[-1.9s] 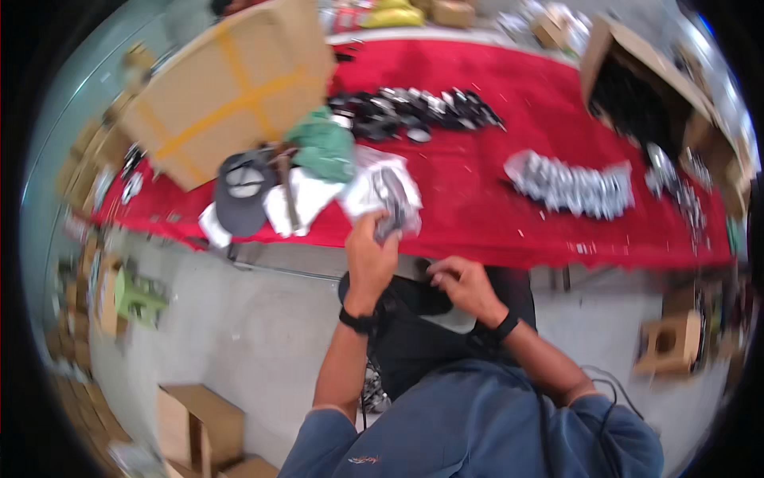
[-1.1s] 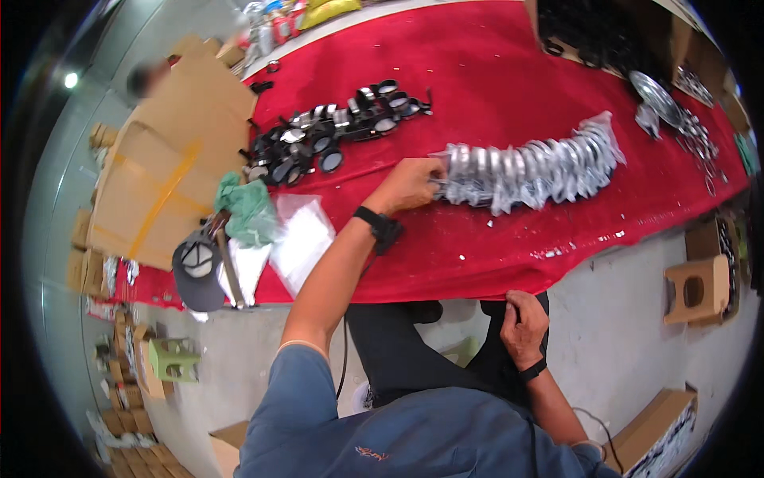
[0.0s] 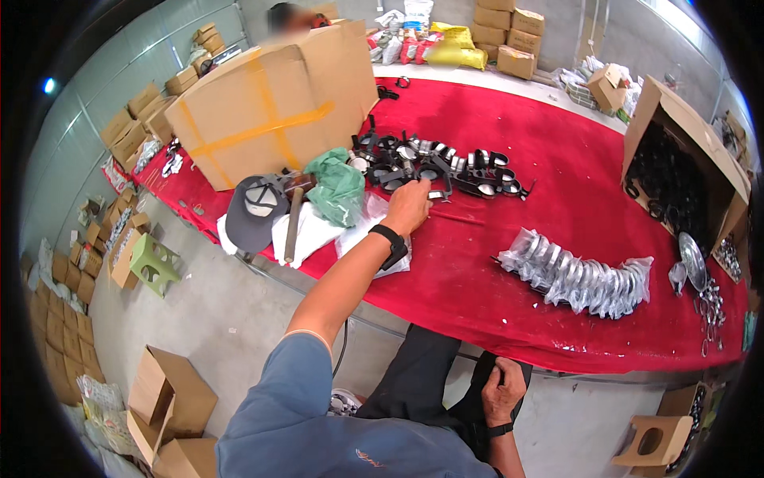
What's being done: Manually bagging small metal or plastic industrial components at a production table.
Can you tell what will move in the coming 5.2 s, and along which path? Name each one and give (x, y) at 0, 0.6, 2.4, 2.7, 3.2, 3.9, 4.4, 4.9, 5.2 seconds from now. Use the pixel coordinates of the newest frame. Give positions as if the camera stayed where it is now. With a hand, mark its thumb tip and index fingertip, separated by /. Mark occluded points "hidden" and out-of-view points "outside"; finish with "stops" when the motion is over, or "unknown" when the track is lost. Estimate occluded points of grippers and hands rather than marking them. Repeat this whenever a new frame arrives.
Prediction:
steel lid with black handle: (434, 182) (424, 349) (487, 330) (518, 306) (522, 267) (521, 249) (473, 273) (497, 273) (487, 275)
clear plastic bag: hidden (351, 253) (416, 204) (439, 226) (463, 249) (450, 265) (445, 292) (429, 278) (422, 283)
left hand: (429, 203)/(425, 191) (422, 342)/(437, 329) (396, 200)/(423, 192) (405, 225)/(443, 210) (409, 224)/(434, 209) (402, 239)/(390, 232) (443, 307)/(439, 307) (409, 282)/(407, 288) (423, 295)/(401, 286)
right hand: (499, 369)/(500, 363) (440, 385)/(451, 363) (465, 361)/(457, 366) (490, 336)/(477, 331) (489, 294)/(474, 279) (471, 286)/(477, 287) (436, 317)/(446, 317) (457, 297)/(460, 300) (445, 306)/(449, 311)

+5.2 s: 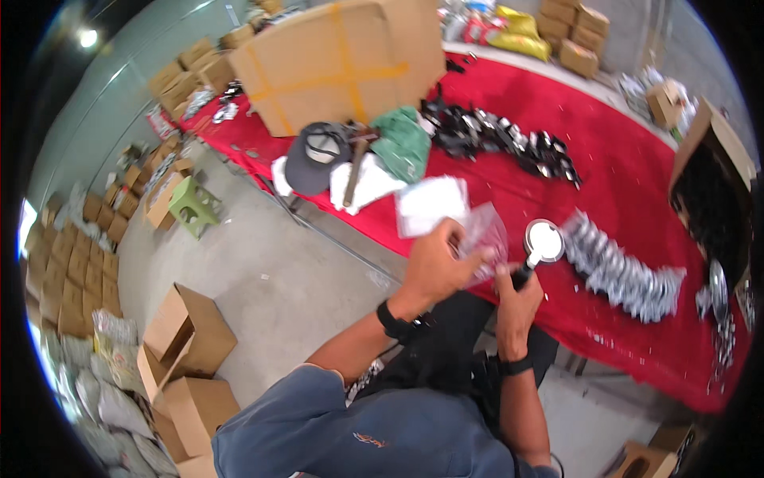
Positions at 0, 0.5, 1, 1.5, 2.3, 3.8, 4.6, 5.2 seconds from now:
steel lid with black handle: (542, 244) (525, 251) (527, 248) (548, 237) (483, 283) (499, 251) (477, 236) (564, 219)
clear plastic bag: (482, 239) (482, 237) (480, 278) (487, 263) (491, 267) (490, 258) (477, 242) (563, 220)
left hand: (482, 250)/(461, 239) (472, 241)/(469, 234) (473, 272)/(471, 266) (470, 268)/(469, 262) (471, 255)/(474, 245) (478, 299)/(473, 282) (470, 277)/(459, 261) (546, 223)/(552, 216)
right hand: (498, 268)/(500, 274) (497, 266)/(496, 272) (490, 275)/(502, 267) (509, 263)/(515, 257) (476, 320)/(485, 322) (469, 287)/(474, 278) (460, 283)/(462, 267) (555, 346)/(560, 340)

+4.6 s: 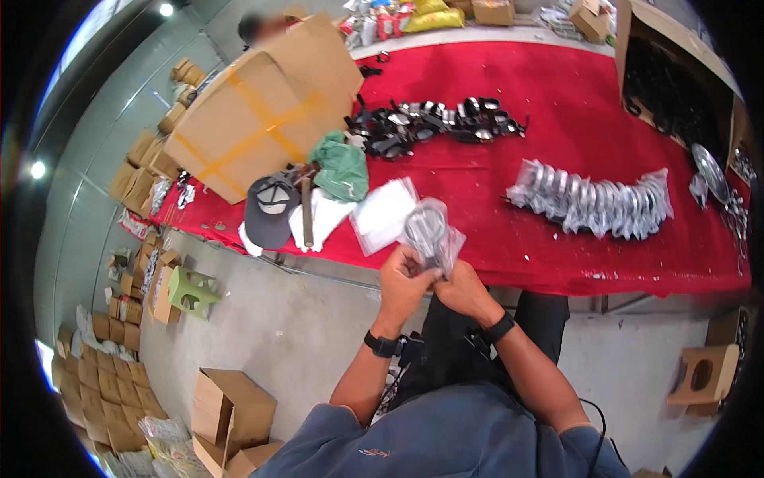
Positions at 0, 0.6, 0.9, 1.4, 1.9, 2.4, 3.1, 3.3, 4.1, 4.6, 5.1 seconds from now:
steel lid with black handle: (427, 231) (516, 175) (519, 181) stops
clear plastic bag: (430, 235) (515, 177) (518, 183) (512, 185) stops
steel lid with black handle: hidden hidden hidden (393, 150) (388, 147) (385, 128) (459, 238) (481, 238) (484, 254) (501, 242) (487, 182)
clear plastic bag: hidden hidden hidden hidden hidden hidden (379, 216) (379, 216) (378, 206) (372, 161) (459, 194)
left hand: (437, 270)/(421, 260) (500, 186)/(503, 177) (504, 198)/(509, 190) (408, 196)/(404, 183) (387, 142)/(382, 143) (402, 145)/(394, 148) (448, 280)/(446, 269) (388, 229)/(381, 222) (366, 196)/(364, 197) (354, 171)/(350, 171) (436, 204)/(430, 204)
right hand: (432, 279)/(429, 263) (556, 301)/(557, 294) (551, 295)/(554, 288) (556, 296)/(557, 289) (549, 293)/(549, 287) (533, 294)/(532, 287) (463, 262)/(451, 263) (488, 264)/(472, 273) (486, 289)/(485, 306) (490, 282)/(482, 286) (463, 214)/(465, 211)

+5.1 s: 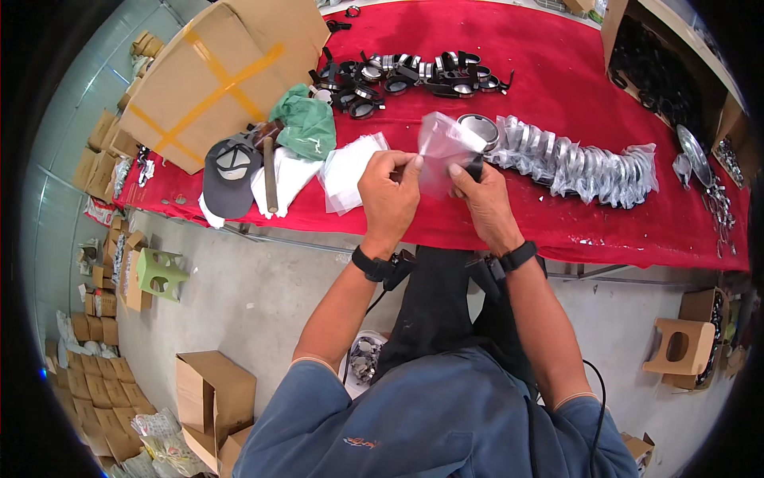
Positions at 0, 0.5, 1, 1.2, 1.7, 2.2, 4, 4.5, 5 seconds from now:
steel lid with black handle: (476, 136) (488, 154) (537, 167) (558, 195) (493, 224) (480, 226) (498, 133) (490, 135) (490, 135)
clear plastic bag: (448, 148) (473, 183) (478, 194) (475, 202) (493, 212) (494, 211) (496, 135) (488, 138) (488, 138)
steel lid with black handle: hidden hidden (364, 109) (364, 109) (364, 109) (364, 109) (364, 109) (364, 109) (374, 90)
left hand: (418, 160)/(412, 159) (462, 187)/(454, 184) (445, 195)/(437, 200) (453, 186)/(441, 190) (467, 205)/(458, 205) (482, 228)/(475, 226) (464, 153)/(474, 155) (352, 129)/(347, 118) (383, 91)/(372, 87)
right hand: (449, 170)/(448, 168) (456, 197)/(458, 198) (504, 191)/(503, 194) (519, 225)/(518, 235) (479, 260)/(485, 275) (461, 257)/(474, 263) (526, 262)/(528, 256) stops

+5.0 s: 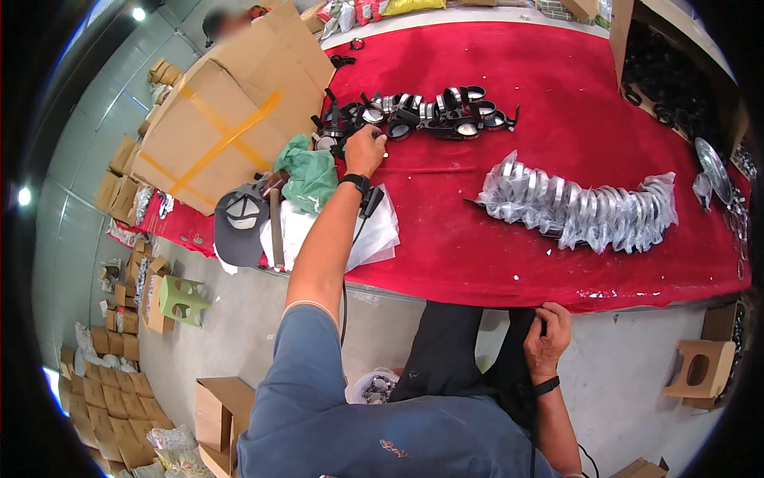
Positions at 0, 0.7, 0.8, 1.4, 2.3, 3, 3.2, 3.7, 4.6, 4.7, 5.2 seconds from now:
steel lid with black handle: (377, 137) (441, 188) (493, 249) (495, 272) (508, 247) (501, 217) (521, 221) (524, 225) (512, 258) (509, 262) (526, 242)
clear plastic bag: hidden (355, 235) (355, 235) (355, 235) (371, 194) (440, 272) (447, 275) (443, 261) (441, 251) (440, 253) (444, 271)
left hand: (388, 136)/(378, 132) (411, 207)/(413, 197) (455, 263)/(459, 252) (424, 290)/(417, 276) (347, 222)/(346, 214) (371, 243)/(414, 237) (392, 243)/(420, 231) (399, 250)/(397, 226) (428, 252)/(419, 238) (428, 252)/(417, 238) (430, 279)/(417, 253)
right hand: (541, 317)/(541, 311) (515, 299)/(515, 293) (509, 280)/(490, 274) (489, 304)/(469, 302) (480, 291)/(479, 275) (483, 273)/(479, 258) (495, 278)/(494, 263) (495, 268)/(500, 270) (495, 292)/(482, 268) (487, 298)/(477, 271) (485, 268)/(489, 263)

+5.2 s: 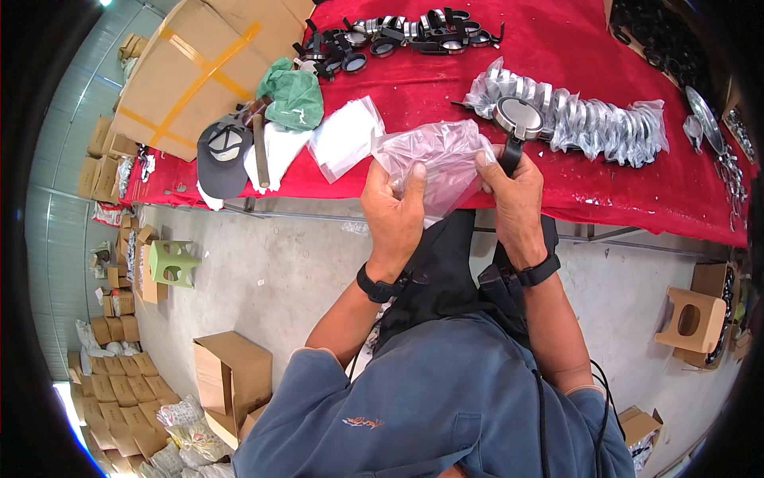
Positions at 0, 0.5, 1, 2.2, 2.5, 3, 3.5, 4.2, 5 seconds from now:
steel lid with black handle: (518, 121) (492, 119) (504, 125) (461, 193) (464, 183) (436, 167) (415, 189) (425, 168) (465, 84)
clear plastic bag: (434, 163) (443, 173) (452, 197) (446, 175) (444, 172) (413, 162) (396, 194) (419, 181) (463, 86)
left hand: (422, 165)/(406, 143) (449, 202)/(422, 173) (428, 188)/(426, 181) (473, 206)/(468, 198) (478, 218)/(479, 202) (424, 217)/(420, 202) (421, 257)/(424, 241) (442, 226)/(430, 198) (454, 95)/(462, 85)
right hand: (478, 156)/(480, 153) (459, 167)/(468, 171) (473, 179)/(481, 178) (457, 230)/(469, 236) (457, 221)/(469, 225) (437, 203)/(442, 220) (418, 238)/(421, 241) (418, 226)/(420, 203) (537, 219)/(538, 209)

